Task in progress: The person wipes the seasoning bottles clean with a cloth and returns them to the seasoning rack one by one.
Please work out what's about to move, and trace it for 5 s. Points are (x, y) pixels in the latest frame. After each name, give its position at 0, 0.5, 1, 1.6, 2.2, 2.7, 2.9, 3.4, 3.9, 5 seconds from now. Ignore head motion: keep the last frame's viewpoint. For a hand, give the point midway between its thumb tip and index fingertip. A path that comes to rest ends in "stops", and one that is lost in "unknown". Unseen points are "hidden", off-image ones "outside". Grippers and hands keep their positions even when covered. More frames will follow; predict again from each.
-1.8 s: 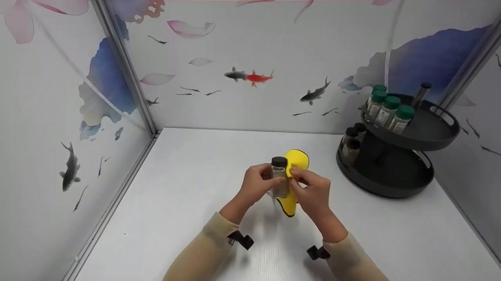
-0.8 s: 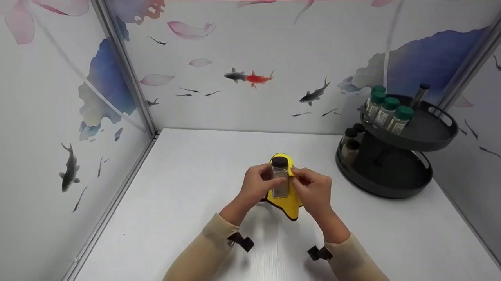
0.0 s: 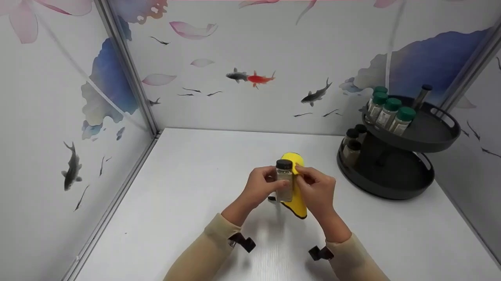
black-capped glass seasoning bottle: (284, 180) (283, 181) (280, 177) (282, 180) (282, 180) (264, 163) (265, 163) (284, 180) (279, 175) (263, 172)
yellow cloth with black trim: (295, 191) (295, 192) (293, 189) (294, 193) (294, 192) (278, 197) (272, 200) (293, 195) (290, 188) (304, 191)
left hand: (291, 177) (292, 178) (290, 175) (290, 177) (289, 174) (271, 159) (271, 159) (291, 176) (287, 170) (269, 171)
right hand: (297, 170) (297, 171) (295, 173) (295, 173) (295, 172) (282, 182) (283, 180) (298, 171) (292, 174) (313, 167)

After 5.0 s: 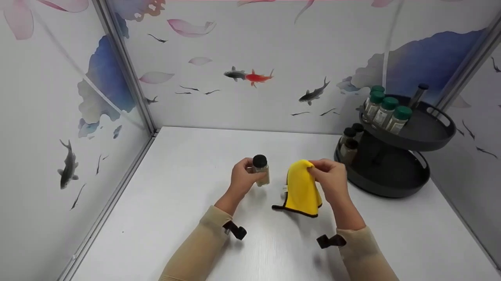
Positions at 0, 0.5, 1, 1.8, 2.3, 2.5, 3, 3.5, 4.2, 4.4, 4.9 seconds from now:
black-capped glass seasoning bottle: (261, 170) (263, 182) (265, 184) (265, 184) (278, 181) (280, 181) (277, 179) (278, 179) (277, 176) (271, 170) (260, 161)
yellow cloth with black trim: (301, 190) (309, 181) (307, 181) (303, 182) (294, 187) (293, 193) (293, 191) (291, 195) (288, 191) (283, 192) (273, 196)
left hand: (267, 169) (270, 181) (265, 179) (272, 183) (286, 178) (288, 176) (286, 174) (287, 176) (285, 171) (279, 166) (267, 158)
right hand: (311, 166) (325, 158) (323, 158) (317, 160) (299, 166) (295, 168) (292, 173) (292, 171) (289, 171) (284, 175) (279, 182)

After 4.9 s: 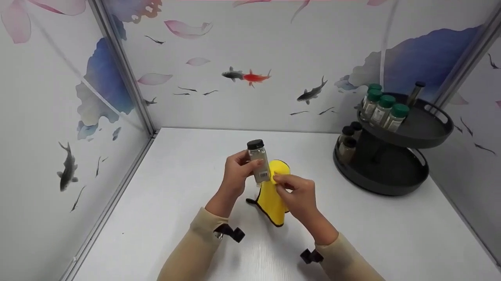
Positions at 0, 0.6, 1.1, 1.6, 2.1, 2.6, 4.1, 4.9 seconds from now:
black-capped glass seasoning bottle: (258, 161) (279, 180) (266, 168) (261, 162) (271, 171) (276, 180) (259, 163) (274, 178)
yellow cloth with black trim: (272, 195) (293, 193) (278, 199) (280, 198) (284, 196) (289, 194) (269, 203) (289, 190)
left hand: (266, 158) (287, 176) (274, 163) (268, 158) (279, 167) (285, 178) (267, 160) (284, 176)
right hand: (277, 181) (293, 168) (282, 177) (280, 180) (286, 175) (291, 170) (278, 180) (291, 171)

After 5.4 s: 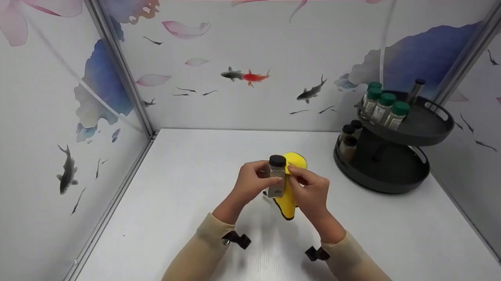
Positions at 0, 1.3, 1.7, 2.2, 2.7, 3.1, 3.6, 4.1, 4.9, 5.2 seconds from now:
black-capped glass seasoning bottle: (276, 176) (281, 182) (278, 177) (278, 177) (260, 163) (257, 166) (253, 177) (253, 177) (265, 175) (276, 179)
yellow cloth with black trim: (287, 190) (293, 197) (291, 192) (290, 193) (277, 200) (288, 195) (298, 187) (298, 188) (295, 187) (295, 192)
left hand: (285, 173) (289, 178) (288, 173) (286, 171) (266, 158) (265, 163) (260, 174) (258, 174) (272, 175) (284, 175)
right hand: (291, 171) (294, 168) (293, 169) (291, 170) (279, 182) (297, 170) (308, 162) (307, 163) (304, 163) (298, 167)

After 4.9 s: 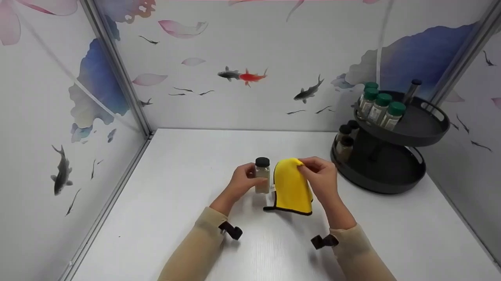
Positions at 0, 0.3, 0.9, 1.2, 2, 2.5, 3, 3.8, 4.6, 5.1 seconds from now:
black-capped glass seasoning bottle: (262, 175) (273, 179) (273, 177) (275, 179) (274, 178) (277, 183) (275, 175) (265, 165) (278, 177) (269, 170)
yellow cloth with black trim: (292, 187) (292, 192) (288, 195) (289, 196) (287, 196) (290, 196) (288, 187) (282, 196) (289, 193) (283, 190)
left hand: (269, 175) (281, 176) (281, 177) (284, 176) (281, 179) (285, 180) (284, 173) (273, 165) (287, 175) (278, 167)
right hand: (301, 163) (294, 167) (288, 173) (290, 171) (288, 173) (291, 170) (288, 171) (284, 176) (292, 170) (282, 177)

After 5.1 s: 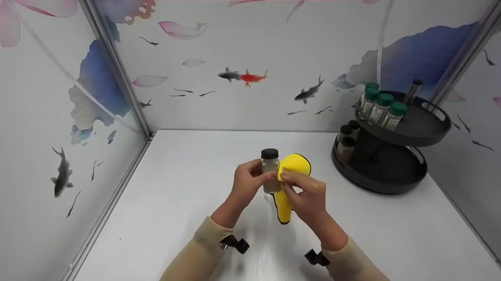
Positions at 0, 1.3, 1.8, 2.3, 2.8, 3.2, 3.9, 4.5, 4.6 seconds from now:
black-capped glass seasoning bottle: (271, 171) (278, 177) (279, 177) (281, 182) (270, 171) (259, 162) (279, 179) (261, 163) (268, 167)
yellow cloth with black trim: (285, 191) (293, 200) (295, 192) (296, 197) (286, 192) (281, 191) (294, 195) (274, 204) (273, 208)
left hand: (279, 167) (286, 175) (289, 175) (290, 180) (277, 167) (265, 159) (288, 177) (269, 162) (274, 165)
right hand: (284, 178) (293, 170) (293, 170) (295, 169) (284, 178) (282, 180) (295, 169) (283, 176) (284, 175)

